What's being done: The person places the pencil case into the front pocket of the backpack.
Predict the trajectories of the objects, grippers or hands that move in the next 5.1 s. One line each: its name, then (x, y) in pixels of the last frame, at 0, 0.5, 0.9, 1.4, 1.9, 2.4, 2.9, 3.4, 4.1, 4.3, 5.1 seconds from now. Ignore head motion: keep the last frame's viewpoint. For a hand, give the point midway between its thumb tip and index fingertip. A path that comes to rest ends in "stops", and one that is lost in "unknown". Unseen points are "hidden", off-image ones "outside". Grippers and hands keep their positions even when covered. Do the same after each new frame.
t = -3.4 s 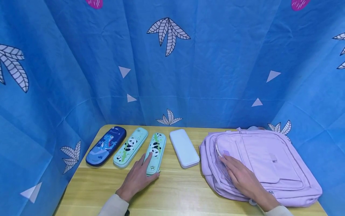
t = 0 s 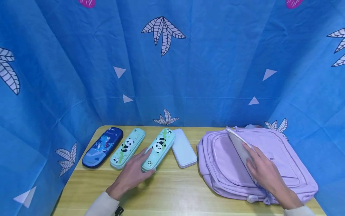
mint green panda pencil case: (158, 150) (168, 152) (178, 154) (191, 158) (201, 160) (210, 163) (217, 165) (226, 168) (234, 169) (237, 169) (245, 168)
left hand: (155, 158) (162, 159) (172, 161) (184, 164) (193, 166) (201, 167) (208, 169) (216, 172) (225, 171) (227, 170) (237, 170)
right hand: (245, 151) (246, 150) (248, 149) (249, 148) (249, 148) (250, 148) (252, 147) stops

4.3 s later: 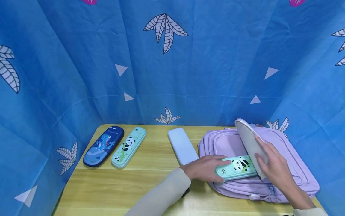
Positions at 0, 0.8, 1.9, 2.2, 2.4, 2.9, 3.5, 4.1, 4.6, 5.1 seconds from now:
mint green panda pencil case: (239, 168) (246, 167) (247, 167) (247, 167) (247, 166) stops
left hand: (229, 169) (238, 169) (237, 166) (233, 164) (232, 165) (238, 165) (244, 165) (245, 164) (243, 166) (240, 162)

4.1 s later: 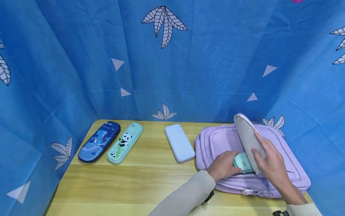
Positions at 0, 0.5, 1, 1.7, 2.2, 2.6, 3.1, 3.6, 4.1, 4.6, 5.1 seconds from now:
plain pale blue pencil case: (180, 143) (180, 143) (180, 143) (180, 143) (180, 143) (179, 143) (179, 143) (176, 145) (173, 144) (170, 143) (169, 142)
left hand: (241, 161) (239, 162) (236, 159) (209, 144) (196, 143) (195, 144) (192, 147) (184, 149) (178, 149) (172, 148) (168, 147)

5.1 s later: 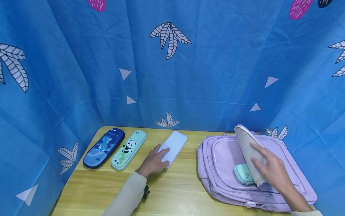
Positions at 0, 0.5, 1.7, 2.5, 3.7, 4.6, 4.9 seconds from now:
plain pale blue pencil case: (171, 149) (171, 149) (170, 146) (174, 147) (195, 153) (212, 154) (214, 155)
lilac backpack: (255, 172) (255, 172) (253, 171) (247, 171) (238, 171) (234, 171) (234, 171)
left hand: (170, 154) (170, 157) (165, 153) (166, 153) (185, 157) (202, 158) (204, 158)
right hand: (251, 151) (252, 150) (248, 150) (241, 149) (233, 149) (231, 150) (230, 150)

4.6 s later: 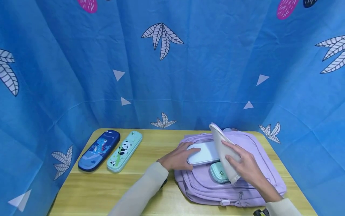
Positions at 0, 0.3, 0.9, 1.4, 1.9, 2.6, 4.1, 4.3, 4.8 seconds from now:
plain pale blue pencil case: (208, 152) (210, 153) (212, 151) (213, 151) (212, 151) (214, 150) stops
left hand: (197, 157) (200, 157) (202, 155) (204, 154) (198, 152) (202, 151) (210, 150) (209, 149) (197, 148)

